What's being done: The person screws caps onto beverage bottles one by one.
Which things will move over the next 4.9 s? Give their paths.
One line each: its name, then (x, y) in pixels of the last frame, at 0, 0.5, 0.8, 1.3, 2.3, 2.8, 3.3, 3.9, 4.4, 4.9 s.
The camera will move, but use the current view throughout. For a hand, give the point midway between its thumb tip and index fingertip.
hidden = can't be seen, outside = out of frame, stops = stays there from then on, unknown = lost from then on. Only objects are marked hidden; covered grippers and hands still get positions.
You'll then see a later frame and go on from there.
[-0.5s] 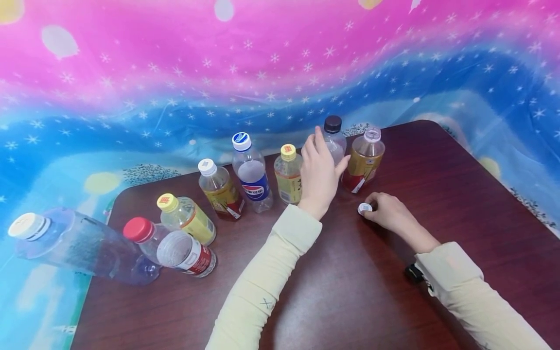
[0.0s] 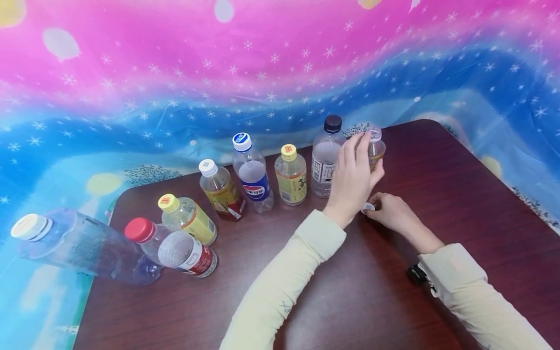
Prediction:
iced tea bottle with gold and red label: (373, 156) (372, 154) (376, 157) (381, 169) (313, 219) (309, 225) stops
white bottle cap: (369, 206) (377, 206) (379, 206) (388, 205) (372, 187) (342, 183) (309, 199) stops
left hand: (378, 144) (376, 146) (378, 152) (386, 159) (319, 211) (314, 217) stops
right hand: (371, 209) (375, 210) (380, 210) (391, 207) (374, 188) (343, 184) (313, 199) (309, 203) stops

